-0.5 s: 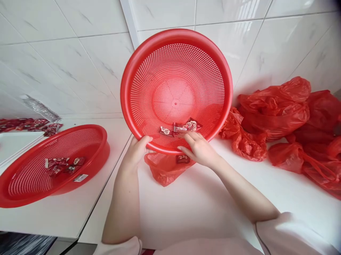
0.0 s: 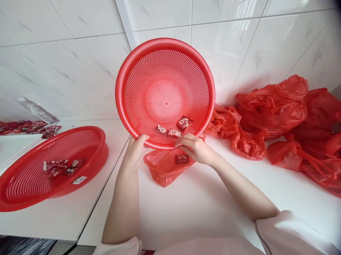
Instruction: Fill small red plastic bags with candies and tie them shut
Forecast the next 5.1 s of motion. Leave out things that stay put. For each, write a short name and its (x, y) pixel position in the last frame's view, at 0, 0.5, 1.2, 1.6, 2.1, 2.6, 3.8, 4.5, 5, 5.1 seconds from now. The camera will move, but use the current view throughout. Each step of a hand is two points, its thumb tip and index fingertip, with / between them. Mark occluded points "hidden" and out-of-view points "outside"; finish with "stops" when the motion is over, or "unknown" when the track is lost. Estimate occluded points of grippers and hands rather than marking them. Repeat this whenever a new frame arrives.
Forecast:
red plastic colander basket: (165, 95) (167, 99) (163, 98) (161, 93) (186, 93) (166, 89) (174, 96) (150, 93) (150, 93) (148, 91)
red and white wrapped candy: (185, 147) (171, 166) (171, 166) (171, 166) hidden hidden hidden hidden hidden hidden
red and white wrapped candy: (174, 132) (174, 132) (178, 148) (175, 154) (171, 161) (171, 161) (171, 161) hidden hidden hidden
red and white wrapped candy: (161, 130) (161, 130) (161, 130) (161, 130) (177, 133) (181, 147) (182, 157) hidden hidden hidden
red square candy packet: (184, 123) (184, 123) (184, 123) (184, 123) (184, 123) (184, 123) (184, 143) (181, 160) stops
left hand: (150, 136)/(149, 134) (150, 137)/(149, 135) (146, 136)/(147, 134) (144, 136)/(144, 134) (158, 140)/(158, 138) (149, 136)/(147, 135) (155, 136)/(153, 135) (140, 134)/(136, 132) (141, 133)/(138, 131) (139, 133)/(138, 129)
right hand: (182, 146)/(175, 148) (180, 148)/(172, 142) (178, 150)/(176, 151) (177, 158)/(182, 160) (178, 144)/(178, 132) (184, 145)/(183, 145) (187, 147)/(176, 143) (186, 150)/(188, 153) (186, 157)/(175, 148) (185, 154)/(177, 145)

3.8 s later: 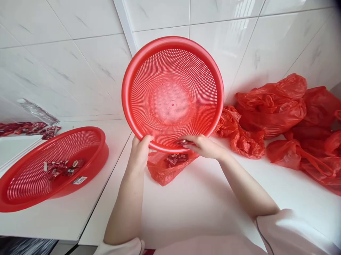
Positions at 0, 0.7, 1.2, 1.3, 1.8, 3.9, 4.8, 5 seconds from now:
red plastic colander basket: (173, 96) (150, 93) (149, 93) (147, 91) (157, 93) (0, 203) (51, 183) (49, 184)
red plastic colander basket: (53, 168) (53, 168) (53, 168) (53, 168) (53, 168) (143, 130) stops
red square candy packet: (183, 142) (180, 159) (180, 159) (180, 159) hidden hidden hidden hidden
left hand: (154, 136)/(152, 135) (139, 134)/(135, 132) (140, 133)/(138, 131) (139, 133)/(137, 129) (140, 132)/(146, 131) (145, 152)/(148, 147) (149, 150)/(153, 144) (149, 150)/(153, 143)
right hand: (186, 146)/(176, 142) (186, 150)/(187, 152) (186, 157)/(175, 148) (184, 154)/(177, 145) (189, 139)/(195, 117) (76, 194)/(86, 170) (99, 182)/(98, 180) (84, 196)/(83, 193)

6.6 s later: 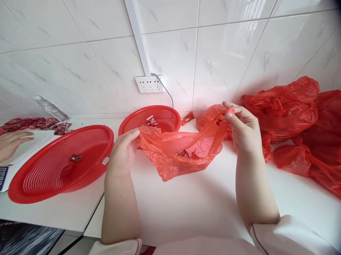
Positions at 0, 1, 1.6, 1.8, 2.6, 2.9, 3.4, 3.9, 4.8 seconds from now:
small red plastic bag: (180, 152) (186, 160) (174, 159) (180, 157) (180, 160) (180, 159) (182, 166) (179, 168) (185, 165)
left hand: (138, 131)/(145, 134) (182, 139)/(188, 145) (156, 130)/(155, 136) (172, 134)/(175, 140) (189, 157)/(180, 133) (192, 159)/(181, 133) (183, 140)/(191, 149) (175, 136)/(187, 135) (188, 164)/(191, 153)
right hand: (227, 114)/(226, 116) (200, 121)/(192, 117) (195, 146)/(201, 151) (195, 139)/(189, 136) (200, 135)/(196, 137) (193, 145)/(194, 144) (190, 144)/(180, 144) (199, 137)/(193, 140) (191, 153)/(176, 135)

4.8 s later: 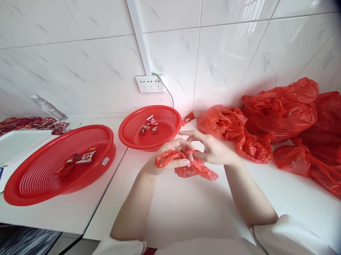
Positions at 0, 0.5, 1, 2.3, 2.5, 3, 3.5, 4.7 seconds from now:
small red plastic bag: (188, 166) (181, 158) (187, 167) (185, 156) (187, 157) (196, 159) (198, 154) hidden
small red plastic bag: hidden hidden hidden hidden hidden (260, 145) (260, 145) (252, 147)
left hand: (191, 164)/(194, 154) (181, 141)/(184, 139) (192, 155)/(198, 152) (175, 146)/(182, 146) (165, 145)/(163, 153) (177, 151)/(167, 157) (175, 149)/(173, 153) (177, 150)/(176, 151)
right hand: (194, 153)/(179, 135) (186, 154)/(177, 137) (202, 135)/(204, 137) (198, 143)/(203, 147) (210, 142)/(217, 148) (200, 151)/(202, 147) (199, 149)/(202, 148) (255, 143)/(254, 142)

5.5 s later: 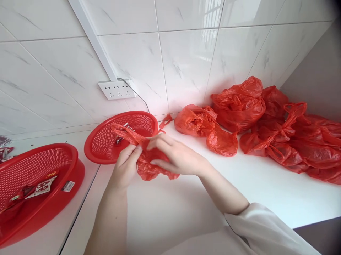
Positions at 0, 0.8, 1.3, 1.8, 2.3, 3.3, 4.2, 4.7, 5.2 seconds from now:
small red plastic bag: (152, 161) (151, 186) (176, 174) (177, 155) (181, 165) hidden (157, 162) (158, 167) (157, 170)
left hand: (144, 144)/(150, 139) (120, 145)/(161, 158) (159, 165)/(160, 165) (161, 164)/(162, 172) (173, 163)/(173, 165) unknown
right hand: (153, 163)/(147, 152) (163, 168)/(173, 162) (167, 138)/(176, 141) (195, 112)/(202, 124) (174, 132)/(187, 138) (187, 141)/(192, 142) (183, 157)/(178, 153) (178, 152)/(175, 151) (169, 159)/(167, 156)

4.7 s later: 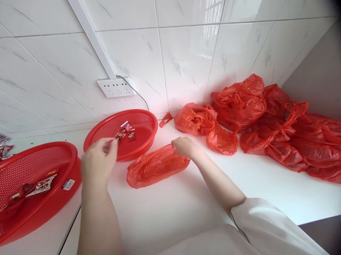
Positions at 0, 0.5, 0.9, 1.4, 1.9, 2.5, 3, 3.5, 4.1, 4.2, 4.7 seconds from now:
red plastic colander basket: (121, 135) (121, 136) (129, 130) (146, 130) (146, 112) (151, 108) (127, 104) (123, 104) (142, 109) (139, 109) (132, 111)
small red plastic bag: (158, 166) (157, 169) (155, 171) (151, 177) stops
red and white wrapped candy: hidden hidden (132, 116) (132, 116) (132, 116) (165, 136) (168, 138) (161, 160) (158, 164) stops
dark red wrapped candy: hidden hidden (147, 145) (147, 145) (147, 145) (147, 145) (147, 145) (147, 145) (154, 152) (156, 153) (156, 164)
red square candy packet: hidden hidden (152, 129) (152, 129) (152, 129) (152, 129) (152, 129) (152, 129) (152, 129) (152, 129) (158, 136)
left hand: (117, 143)/(114, 143) (112, 155)/(117, 161) (118, 152)/(125, 151) (126, 151)/(133, 152) (135, 148)/(136, 144) (136, 149)/(137, 145) (126, 145)/(124, 141) (124, 145)/(124, 141) (133, 149)/(134, 141) (132, 147)/(133, 142) (127, 145)/(127, 141)
right hand: (178, 151)/(175, 149) (169, 158)/(167, 155) (168, 158)/(167, 155) (176, 153)/(180, 157) (179, 141)/(181, 145) (169, 145)/(163, 134) (165, 148)/(162, 138) (163, 164)/(159, 164) (156, 163)/(148, 151) (158, 157)/(149, 152) (163, 141)/(160, 141)

